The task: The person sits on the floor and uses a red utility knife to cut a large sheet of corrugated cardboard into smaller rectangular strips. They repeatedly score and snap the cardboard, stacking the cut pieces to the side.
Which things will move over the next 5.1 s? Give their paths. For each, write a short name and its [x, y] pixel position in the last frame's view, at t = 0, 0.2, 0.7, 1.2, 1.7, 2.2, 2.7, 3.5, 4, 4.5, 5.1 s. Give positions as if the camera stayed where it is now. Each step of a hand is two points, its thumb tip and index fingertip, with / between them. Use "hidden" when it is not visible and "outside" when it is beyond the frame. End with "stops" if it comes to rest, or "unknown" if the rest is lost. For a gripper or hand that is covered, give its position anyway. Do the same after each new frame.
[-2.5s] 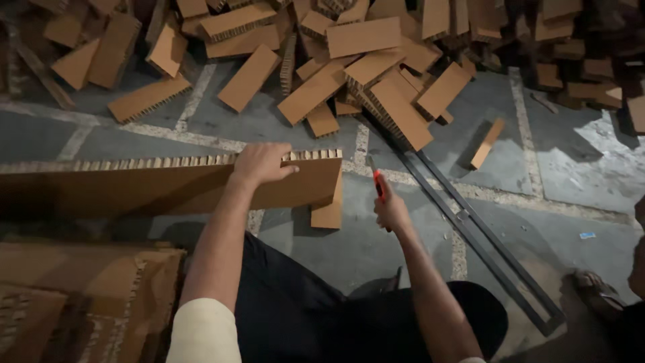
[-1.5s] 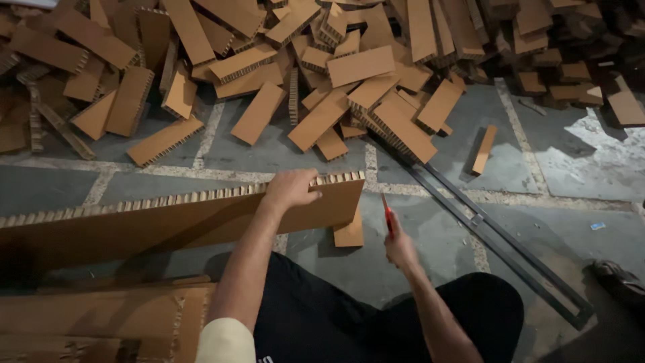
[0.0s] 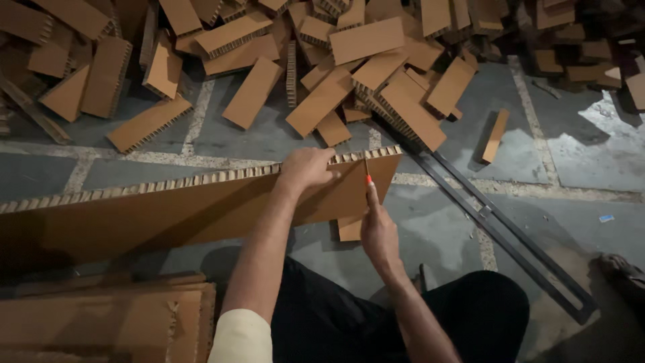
red utility knife: [369, 183] [367, 179] [363, 171] [356, 232] [439, 185] [369, 189] [365, 176] [357, 238] [414, 193] [368, 181] [376, 177]
long honeycomb cardboard sheet: [192, 210] [192, 209] [194, 207] [188, 213] [171, 218] [192, 220] [198, 215] [182, 218] [174, 219] stops
cardboard strip: hidden hidden hidden [376, 183] [397, 58] [415, 65] stops
cardboard strip: hidden hidden hidden hidden hidden hidden hidden [380, 185] [395, 144] [413, 135] [413, 135]
left hand: [336, 176]/[326, 159] [337, 176]/[324, 162] [337, 175]/[326, 159] [336, 175]/[326, 160] [305, 186]/[301, 167] [344, 181]/[333, 164] [342, 178]/[334, 165] [344, 180]/[331, 165] [344, 182]/[332, 165] stops
right hand: [368, 213]/[372, 181] [368, 211]/[372, 176] [362, 206]/[367, 172] [359, 256]/[357, 227] [430, 212]/[444, 181] [368, 221]/[375, 187] [367, 212]/[369, 175] [362, 261]/[357, 231] [407, 215]/[418, 186] [364, 204]/[373, 172] [370, 199]/[379, 168]

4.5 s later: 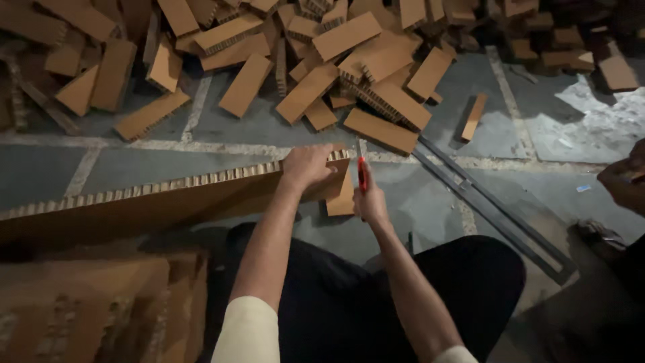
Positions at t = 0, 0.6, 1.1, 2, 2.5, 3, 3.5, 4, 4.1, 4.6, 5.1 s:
red utility knife: [362, 169] [369, 165] [387, 178] [381, 176] [403, 186] [391, 194] [390, 197] [379, 194] [379, 195] [387, 200] [361, 166]
long honeycomb cardboard sheet: [176, 204] [175, 207] [204, 192] [236, 192] [252, 188] [265, 179] [274, 175] [269, 183] [266, 184] [221, 191] [189, 199]
flat cardboard block: [341, 190] [341, 190] [341, 190] [341, 190] [341, 190] [341, 190] [382, 166] [361, 178] [358, 182] [343, 210] [343, 210]
left hand: [335, 170]/[327, 154] [333, 170]/[327, 152] [331, 165]/[321, 151] [340, 163]/[335, 143] [328, 168]/[323, 150] [332, 163]/[328, 144] [335, 165]/[324, 150] [324, 174]/[315, 154] [321, 176]/[312, 156] [323, 168]/[315, 153] [323, 159]/[312, 146]
right hand: [359, 191]/[367, 160] [364, 186]/[372, 156] [381, 198]/[390, 171] [378, 198]/[386, 170] [397, 206]/[409, 179] [388, 215]/[394, 190] [365, 218]/[382, 202] [364, 221]/[374, 202] [362, 222]/[372, 205] [369, 211]/[373, 210] [362, 195]/[368, 163]

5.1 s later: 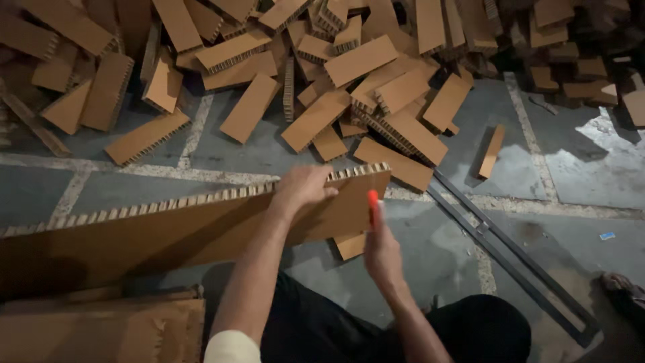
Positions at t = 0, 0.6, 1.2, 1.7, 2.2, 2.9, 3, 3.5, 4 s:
red utility knife: [374, 202] [359, 197] [356, 226] [416, 201] [362, 195] [354, 187] stops
long honeycomb cardboard sheet: [192, 232] [200, 228] [215, 221] [180, 233] [193, 227] [194, 229] stops
cardboard strip: hidden hidden hidden [393, 119] [408, 129] stops
left hand: [335, 193]/[324, 178] [337, 191]/[328, 176] [342, 190]/[330, 175] [313, 202]/[305, 184] [334, 191]/[326, 175] stops
right hand: [373, 231]/[382, 201] [361, 227]/[364, 195] [359, 257]/[358, 226] [402, 229]/[409, 202] [362, 227]/[369, 194] [355, 221]/[360, 186] stops

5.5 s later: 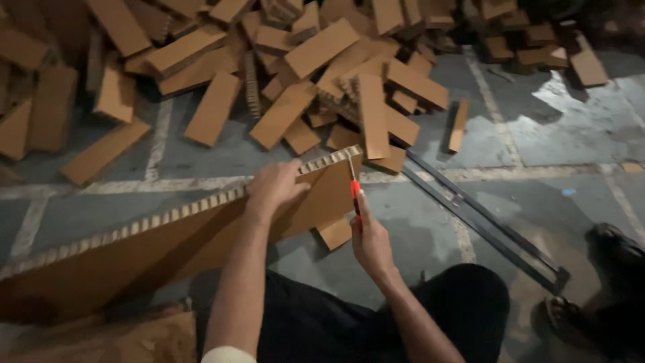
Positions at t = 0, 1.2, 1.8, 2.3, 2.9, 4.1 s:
red utility knife: [356, 192] [333, 230] [407, 164] [386, 187] [338, 183] [321, 177]
long honeycomb cardboard sheet: [181, 247] [176, 242] [220, 221] [226, 225] [213, 231] [189, 233]
cardboard strip: hidden hidden [346, 133] [308, 142] stops
left hand: [308, 188]/[295, 174] [303, 188]/[291, 171] [315, 186]/[304, 170] [318, 185]/[304, 174] [316, 176]/[301, 170] [300, 178]/[288, 170]
right hand: [355, 222]/[364, 190] [338, 256]/[333, 227] [404, 193]/[417, 161] [378, 215]/[393, 186] [344, 217]/[343, 184] [327, 209]/[326, 176]

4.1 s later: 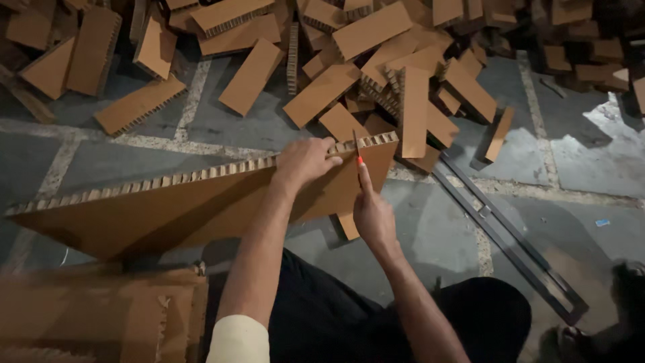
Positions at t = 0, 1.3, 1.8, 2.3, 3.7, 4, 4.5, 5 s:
red utility knife: [361, 163] [375, 180] [358, 176] [355, 168] [370, 180] [358, 177] [353, 168] [356, 226]
long honeycomb cardboard sheet: [217, 202] [229, 199] [231, 199] [230, 198] [255, 198] [255, 198] [255, 198] [234, 206]
left hand: [339, 161]/[326, 151] [335, 172]/[322, 156] [335, 166]/[322, 152] [334, 167]/[321, 152] [335, 169]/[324, 154] stops
right hand: [361, 199]/[366, 163] [372, 214]/[386, 181] [360, 212]/[364, 176] [357, 203]/[359, 165] [368, 215]/[379, 181] [360, 213]/[364, 175] [353, 207]/[357, 169] [365, 243]/[356, 216]

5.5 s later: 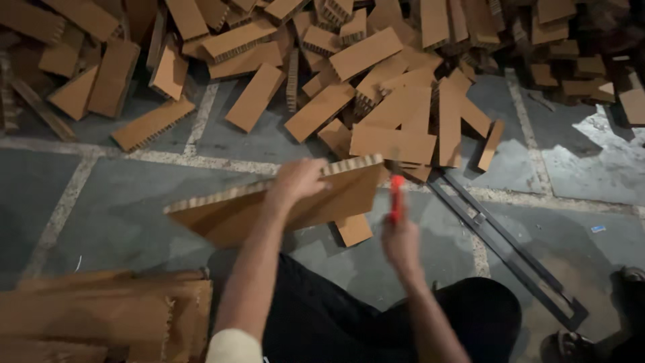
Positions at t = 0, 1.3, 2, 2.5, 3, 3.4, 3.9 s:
red utility knife: [397, 192] [348, 197] [423, 183] [353, 188] [355, 186] [352, 185] [346, 200]
long honeycomb cardboard sheet: [277, 202] [282, 200] [257, 206] [300, 195] stops
left hand: [326, 188]/[319, 173] [333, 181]/[324, 166] [297, 193]/[291, 175] [329, 183]/[325, 166] stops
right hand: [389, 217]/[406, 186] [352, 232]/[350, 202] [417, 208]/[429, 176] [355, 222]/[361, 189] [357, 217]/[359, 183] [355, 216]/[358, 183] [349, 234]/[349, 202]

